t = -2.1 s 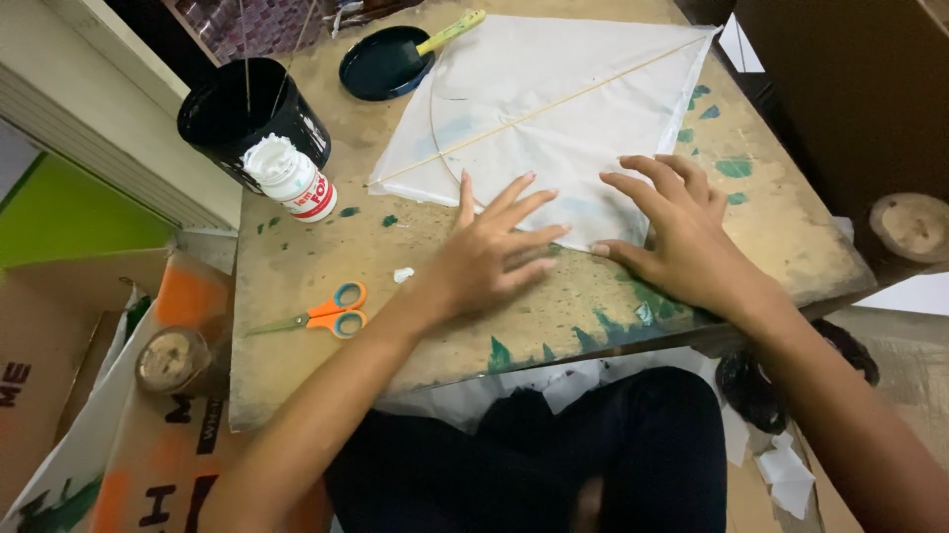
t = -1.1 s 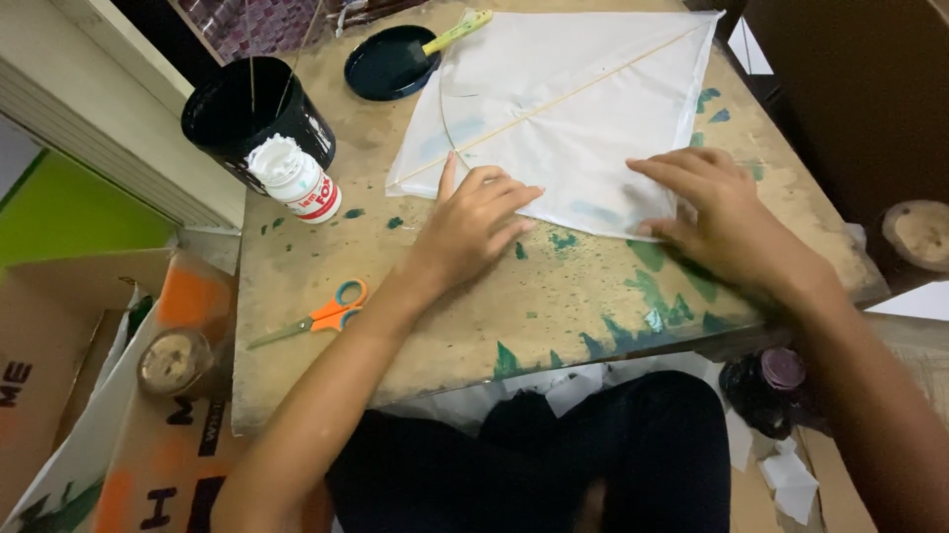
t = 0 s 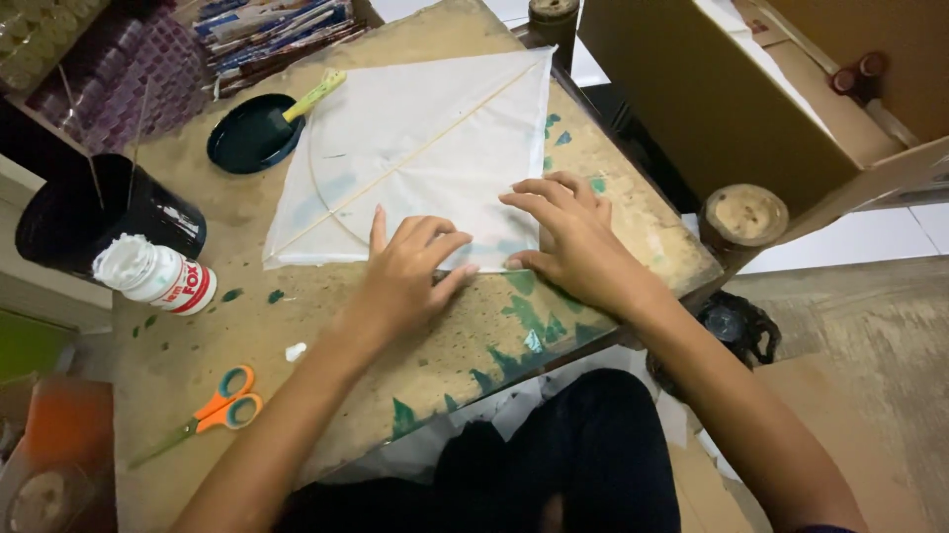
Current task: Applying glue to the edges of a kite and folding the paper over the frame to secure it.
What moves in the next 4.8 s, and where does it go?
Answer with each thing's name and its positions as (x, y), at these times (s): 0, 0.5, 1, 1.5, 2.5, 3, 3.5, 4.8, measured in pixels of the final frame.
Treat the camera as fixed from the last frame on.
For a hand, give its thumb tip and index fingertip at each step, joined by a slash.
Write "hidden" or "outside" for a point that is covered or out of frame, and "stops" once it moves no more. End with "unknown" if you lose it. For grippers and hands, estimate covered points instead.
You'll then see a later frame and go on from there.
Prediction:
white paper kite with bamboo frame: (423, 160) (420, 160) (419, 157) (417, 159) (431, 178) stops
left hand: (471, 272)/(472, 243) (432, 278)/(431, 240) (420, 264)/(425, 244) (418, 260)/(430, 235) (425, 289)/(433, 251) (416, 275)/(437, 252) (414, 271)/(435, 246) (360, 277)/(368, 265)
right hand: (509, 267)/(501, 201) (499, 261)/(485, 211) (509, 266)/(482, 224) (530, 261)/(502, 214) (519, 276)/(517, 213) (499, 288)/(480, 233) (497, 277)/(486, 216) (493, 279)/(470, 233)

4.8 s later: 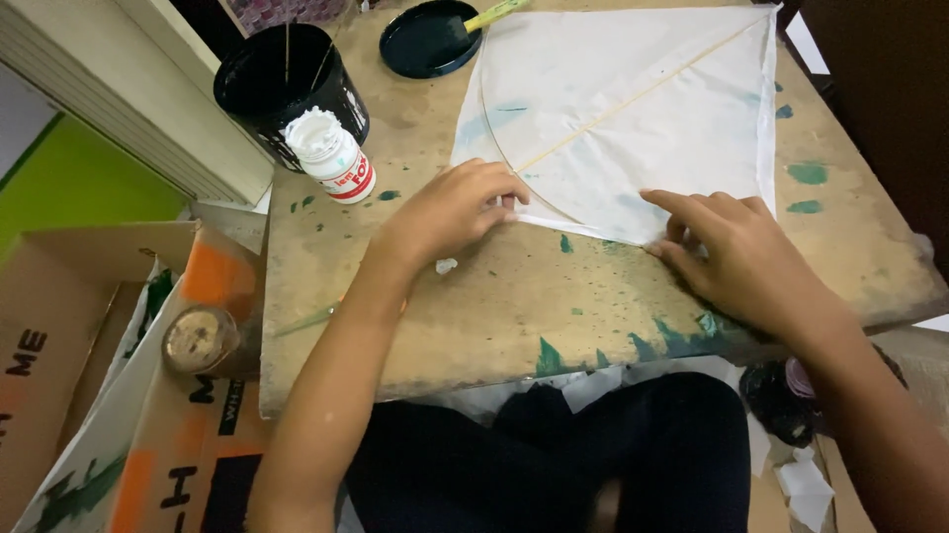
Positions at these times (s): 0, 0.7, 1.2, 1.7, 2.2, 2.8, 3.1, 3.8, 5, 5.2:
left hand: (508, 214)/(520, 205) (534, 220)/(556, 197) (543, 245)/(565, 190) (537, 223)/(563, 188) (531, 218)/(559, 185) (510, 233)/(518, 189) (496, 244)/(511, 206) (484, 236)/(495, 229) (480, 236)/(486, 228) (472, 226)/(475, 230)
right hand: (655, 252)/(644, 196) (609, 239)/(605, 172) (598, 221)/(600, 163) (588, 228)/(594, 159) (584, 223)/(599, 155) (622, 212)/(613, 158) (578, 235)/(564, 185) (546, 226)/(526, 174) stops

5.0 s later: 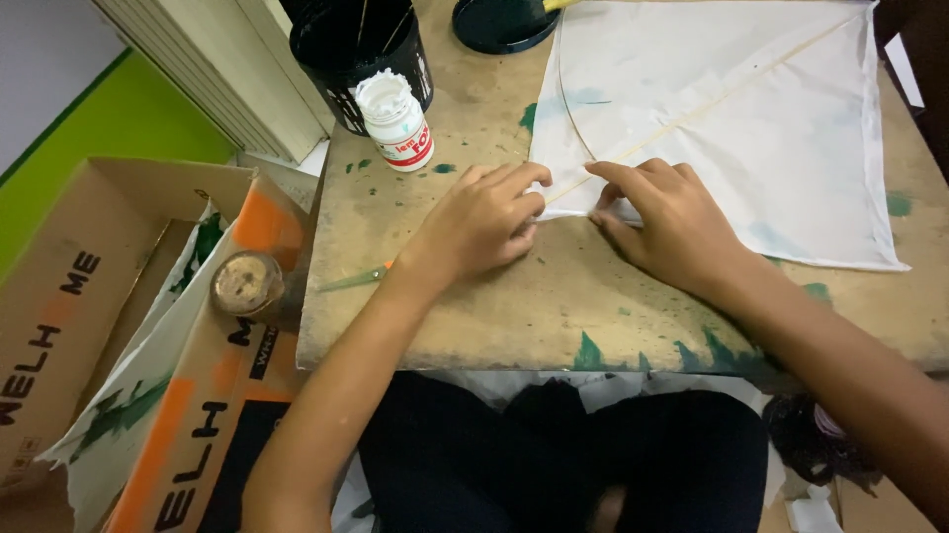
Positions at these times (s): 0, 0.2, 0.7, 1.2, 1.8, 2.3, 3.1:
left hand: (530, 224)/(538, 216) (524, 213)/(528, 217) (531, 221)/(517, 221) (548, 228)/(534, 207) (536, 208)/(543, 198) (531, 207)/(550, 171) (519, 203)/(536, 154)
right hand: (600, 214)/(590, 164) (600, 217)/(589, 165) (594, 219)/(583, 172) (601, 220)/(593, 164) (601, 218)/(600, 155) (611, 225)/(641, 145) (625, 228)/(646, 147)

